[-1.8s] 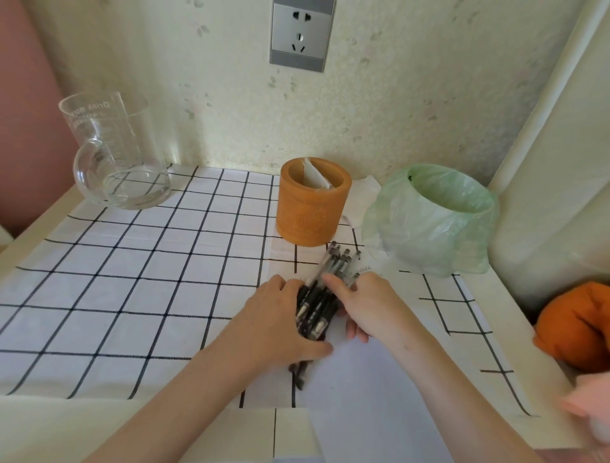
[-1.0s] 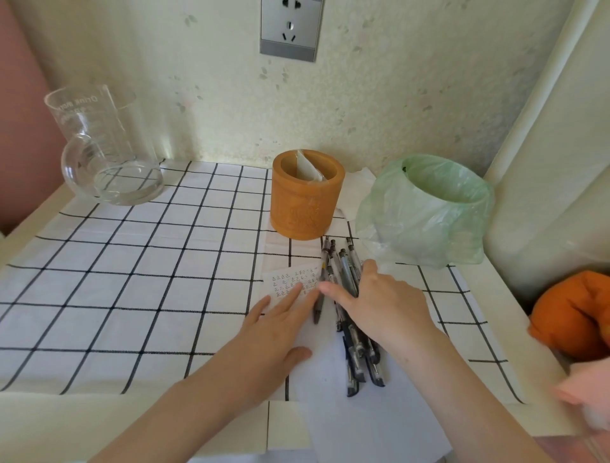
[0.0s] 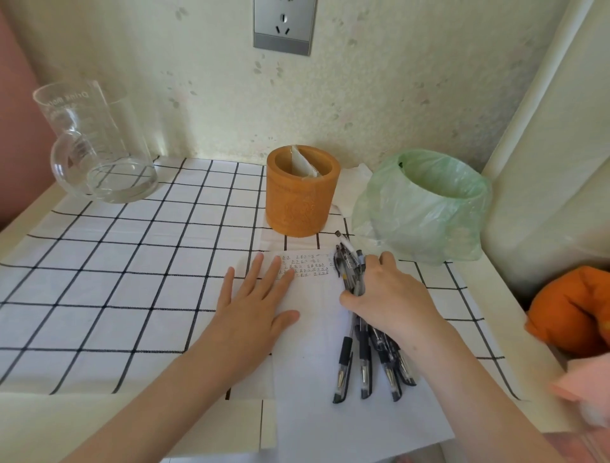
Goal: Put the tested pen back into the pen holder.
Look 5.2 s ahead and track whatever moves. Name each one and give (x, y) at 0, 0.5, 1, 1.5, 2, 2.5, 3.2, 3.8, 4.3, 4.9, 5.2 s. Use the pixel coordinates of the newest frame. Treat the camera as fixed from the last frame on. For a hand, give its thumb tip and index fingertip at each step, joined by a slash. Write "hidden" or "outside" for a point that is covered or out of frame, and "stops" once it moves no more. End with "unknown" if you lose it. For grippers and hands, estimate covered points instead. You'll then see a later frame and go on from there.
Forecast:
orange wooden pen holder: (300, 192) (300, 192) (303, 191) (291, 238) (280, 275) (279, 268) (279, 270) stops
bunch of black gel pens: (364, 320) (358, 318) (359, 318) (359, 318) (359, 318) (362, 316) (366, 314) (363, 302) (359, 296) (363, 210) (325, 187)
left hand: (296, 317)/(292, 257) (319, 230)/(254, 161) (328, 199)/(302, 164) (322, 268)/(272, 181) (305, 314)/(263, 221) (301, 309)/(241, 203) (314, 305)/(242, 201) (302, 307)/(243, 202) (303, 307)/(248, 204) (288, 184)/(281, 141) (326, 192)/(300, 146)
right hand: (340, 286)/(364, 268) (326, 291)/(365, 277) (321, 299)/(358, 279) (328, 284)/(358, 269) (337, 268)/(353, 271) (333, 301)/(393, 259) (336, 315)/(371, 275) (344, 301)/(364, 277) (349, 295)/(360, 281) (334, 190)/(333, 175) (291, 162)/(290, 159)

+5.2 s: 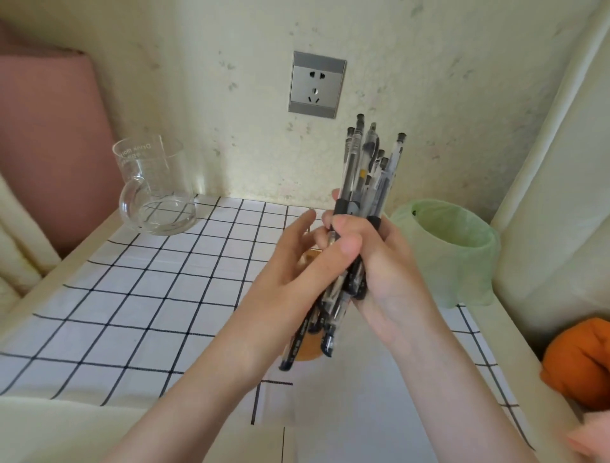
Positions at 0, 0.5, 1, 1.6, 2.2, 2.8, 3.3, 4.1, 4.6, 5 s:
bunch of black gel pens: (351, 239) (368, 229) (314, 235) (265, 274) (249, 256) (254, 251) (249, 260) (276, 296) (287, 294) (272, 292)
black gel pen: hidden hidden hidden hidden hidden (300, 229) (370, 216) (330, 241) (309, 255) (309, 255)
black gel pen: hidden hidden hidden hidden hidden hidden hidden (309, 231) (324, 241) (366, 241)
left hand: (356, 249)/(331, 204) (286, 233)/(344, 261) (254, 240)/(300, 248) (316, 262)/(320, 250) (279, 220)/(291, 234) (284, 218)/(308, 217) (279, 227)/(289, 211) (316, 264)/(345, 279) (317, 260)/(342, 273) (300, 248)/(331, 266)
right hand: (324, 217)/(322, 213) (343, 202)/(348, 199) (253, 255)/(267, 246) (233, 307)/(237, 301) (272, 250)/(259, 278) (301, 230)/(297, 247) (353, 222)/(347, 232) (307, 227)/(311, 251) (316, 217)/(312, 235) (383, 192)/(369, 220)

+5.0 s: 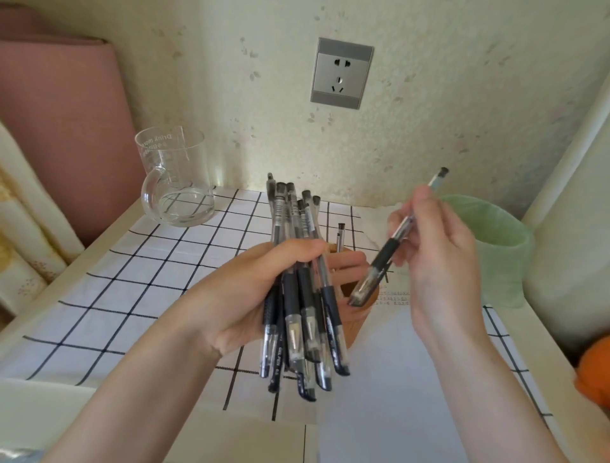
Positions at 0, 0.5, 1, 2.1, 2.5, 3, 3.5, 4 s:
bunch of black gel pens: (299, 288) (270, 266) (278, 271) (257, 264) (257, 266) (274, 276) (265, 259) (268, 261)
black gel pen: (398, 237) (380, 237) hidden hidden (341, 248) (341, 248) (341, 248) hidden
black gel pen: hidden hidden hidden hidden hidden (307, 252) (379, 219) (312, 260)
left hand: (331, 243)/(360, 263) (297, 220)/(312, 221) (318, 235)/(334, 238) (285, 213)/(307, 221) (286, 213)/(308, 222) (320, 247)/(335, 245) (300, 229)/(308, 219) (302, 235)/(302, 219)
right hand: (419, 185)/(404, 215) (378, 207)/(369, 218) (303, 234)/(308, 231) (306, 249)/(310, 245) (315, 238)/(322, 240) (309, 230)/(305, 253) (409, 185)/(392, 198) (322, 235)/(304, 236)

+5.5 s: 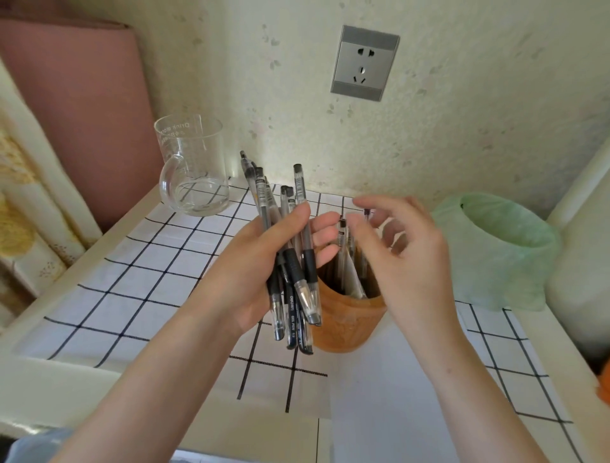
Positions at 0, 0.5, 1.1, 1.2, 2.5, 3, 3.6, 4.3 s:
bunch of black gel pens: (287, 256) (299, 259) (296, 244) (297, 244) (265, 242) (283, 243) (295, 224) (313, 281)
left hand: (310, 204)/(323, 207) (334, 217)/(347, 213) (333, 209)/(361, 204) (334, 209)/(361, 207) (301, 219)/(314, 216) (318, 232)/(326, 227) (337, 245)/(319, 236) (363, 250)/(385, 281)
right hand: (347, 216)/(348, 204) (321, 240)/(323, 211) (312, 235)/(302, 230) (310, 239)/(299, 242) (336, 224)/(340, 224) (350, 215)/(358, 171) (335, 224)/(329, 183) (341, 213)/(325, 227)

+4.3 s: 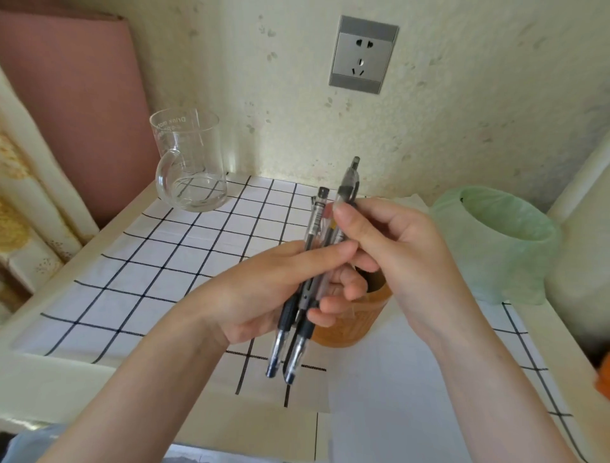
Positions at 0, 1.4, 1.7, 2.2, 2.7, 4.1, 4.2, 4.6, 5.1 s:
orange wooden pen holder: (347, 301) (347, 301) (347, 301) (347, 301) (347, 301) (347, 301) (347, 301) (351, 291) (350, 251)
bunch of black gel pens: (311, 275) (333, 245) (333, 245) (333, 245) (333, 245) (339, 244) (337, 242) (336, 241) (339, 203)
black gel pen: (297, 282) (264, 242) (277, 236) (278, 200) (319, 219) hidden hidden hidden hidden
left hand: (361, 243)/(383, 274) (248, 170)/(279, 199) (275, 183)/(292, 195) (275, 171)/(288, 168) (328, 205)/(327, 205) (334, 220)/(341, 195) (318, 238)/(318, 224) (345, 257)/(353, 236) (341, 230)/(323, 195)
right hand: (339, 205)/(323, 220) (328, 227)/(328, 201) (338, 214)/(322, 199) (336, 239)/(318, 222) (341, 235)/(342, 234) (359, 214)/(360, 166) (389, 201)/(386, 157) (347, 334)/(354, 229) (324, 271)/(358, 204)

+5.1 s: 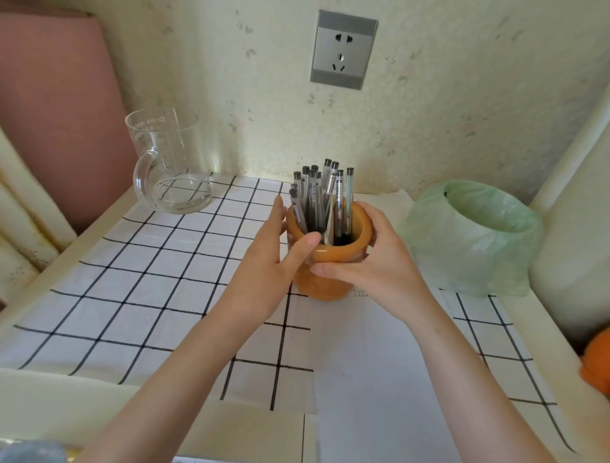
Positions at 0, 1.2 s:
orange wooden pen holder: (328, 250) (331, 221)
bunch of black gel pens: (320, 200) (330, 176)
left hand: (322, 229)/(304, 194) (307, 210)/(296, 188)
right hand: (306, 271)/(340, 201) (314, 237)/(348, 192)

